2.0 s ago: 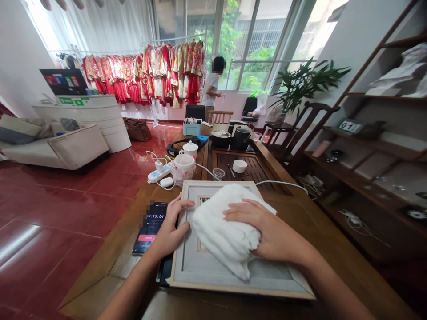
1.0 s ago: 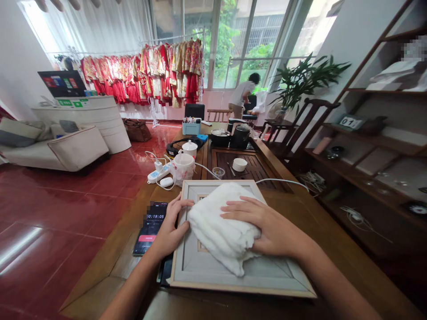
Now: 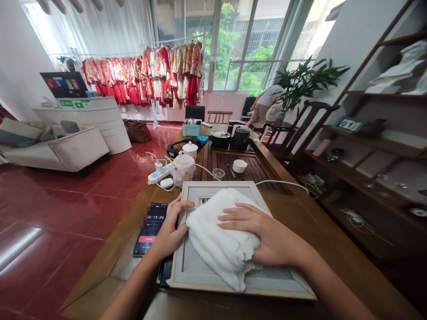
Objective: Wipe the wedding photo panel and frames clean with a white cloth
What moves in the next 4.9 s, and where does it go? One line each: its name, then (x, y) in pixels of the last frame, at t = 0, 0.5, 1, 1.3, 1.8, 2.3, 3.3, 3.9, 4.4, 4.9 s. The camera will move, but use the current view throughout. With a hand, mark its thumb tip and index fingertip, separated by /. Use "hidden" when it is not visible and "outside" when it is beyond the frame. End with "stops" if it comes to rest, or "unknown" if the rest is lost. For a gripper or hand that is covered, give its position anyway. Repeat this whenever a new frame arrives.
folded white cloth: (223, 234) (225, 234) (225, 228) (228, 221) (225, 226) (227, 227) (228, 235) stops
right hand: (244, 253)/(219, 230) (245, 252)/(219, 231) (244, 243)/(219, 224) (244, 236)/(223, 216) (246, 242)/(221, 220) (249, 241)/(222, 222) (249, 251)/(223, 232) (248, 247)/(222, 230) (251, 249)/(224, 233) (251, 249)/(225, 233)

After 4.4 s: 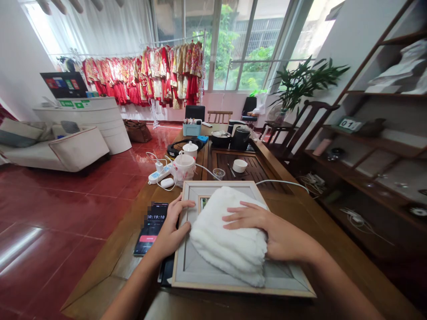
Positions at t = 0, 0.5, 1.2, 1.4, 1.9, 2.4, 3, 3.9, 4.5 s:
folded white cloth: (229, 233) (229, 232) (230, 232) (224, 218) (224, 220) (227, 225) (227, 225) (232, 234) (232, 234)
right hand: (251, 248)/(224, 232) (251, 248)/(225, 232) (249, 245)/(226, 231) (244, 230)/(220, 213) (243, 234)/(220, 215) (246, 237)/(222, 220) (246, 238)/(221, 221) (251, 248)/(225, 232) (251, 246)/(225, 231)

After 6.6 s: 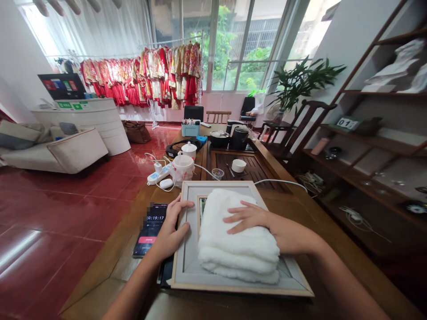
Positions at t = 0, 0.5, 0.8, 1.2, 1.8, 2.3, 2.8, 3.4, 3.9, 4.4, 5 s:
folded white cloth: (237, 235) (236, 234) (223, 231) (240, 236) (240, 237) (237, 235) (226, 232) (225, 231) (222, 229) (226, 231) (220, 227)
right hand: (250, 249)/(230, 235) (249, 247)/(229, 234) (238, 246)/(218, 230) (255, 249)/(236, 237) (252, 249)/(232, 237) (249, 248)/(230, 235) (241, 246)/(221, 231) (241, 245)/(220, 230) (237, 243)/(218, 228) (240, 245)/(221, 231) (233, 237)/(216, 227)

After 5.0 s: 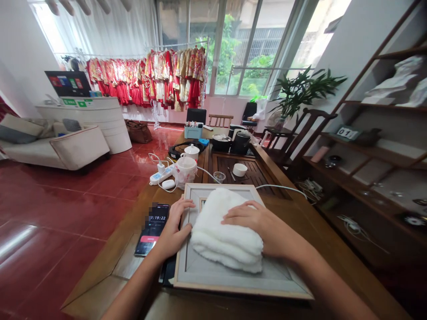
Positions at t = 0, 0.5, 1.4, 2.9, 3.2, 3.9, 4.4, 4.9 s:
folded white cloth: (226, 229) (210, 193) (229, 197) (261, 260) (230, 260) (216, 227) (217, 203) (221, 206)
right hand: (238, 239)/(222, 229) (214, 205)/(200, 188) (232, 211)/(217, 196) (275, 290)/(238, 248) (235, 293)/(206, 249) (216, 238)/(200, 223) (216, 210)/(201, 200) (224, 218)/(207, 207)

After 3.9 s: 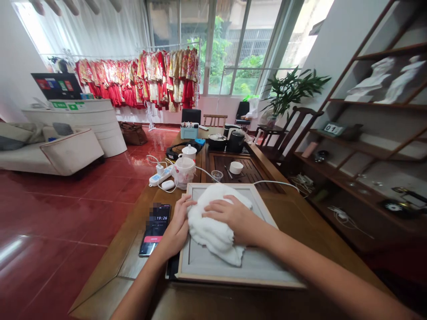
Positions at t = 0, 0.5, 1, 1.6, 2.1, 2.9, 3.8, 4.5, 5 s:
folded white cloth: (218, 221) (217, 199) (221, 203) (236, 229) (236, 212) (239, 214) (238, 213) (245, 233) (247, 234)
left hand: (188, 219)/(198, 206) (190, 227)/(201, 202) (190, 228)/(200, 211) (190, 230)/(202, 212) (190, 231)/(202, 217) (191, 235)/(210, 223) (191, 233)/(206, 230) (195, 228)/(205, 230) (202, 208)/(212, 205)
right hand: (218, 232)/(203, 219) (217, 206)/(203, 197) (225, 213)/(208, 204) (246, 240)/(223, 233) (245, 225)/(223, 214) (246, 225)/(226, 213) (241, 221)/(225, 211) (248, 248)/(233, 237) (250, 249)/(233, 240)

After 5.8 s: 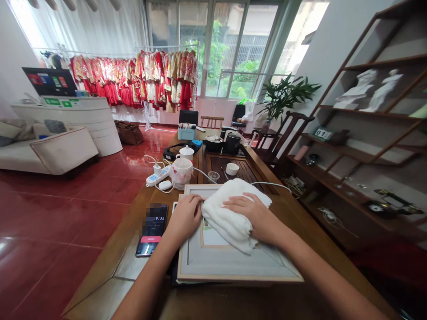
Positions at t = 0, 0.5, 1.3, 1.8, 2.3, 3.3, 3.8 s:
folded white cloth: (234, 212) (237, 217) (240, 223) (246, 233) (237, 207) (236, 210) (239, 233)
right hand: (237, 225)/(222, 212) (241, 227)/(225, 216) (242, 232)/(227, 219) (249, 246)/(236, 232) (238, 218)/(226, 202) (239, 219)/(224, 205) (242, 250)/(227, 235)

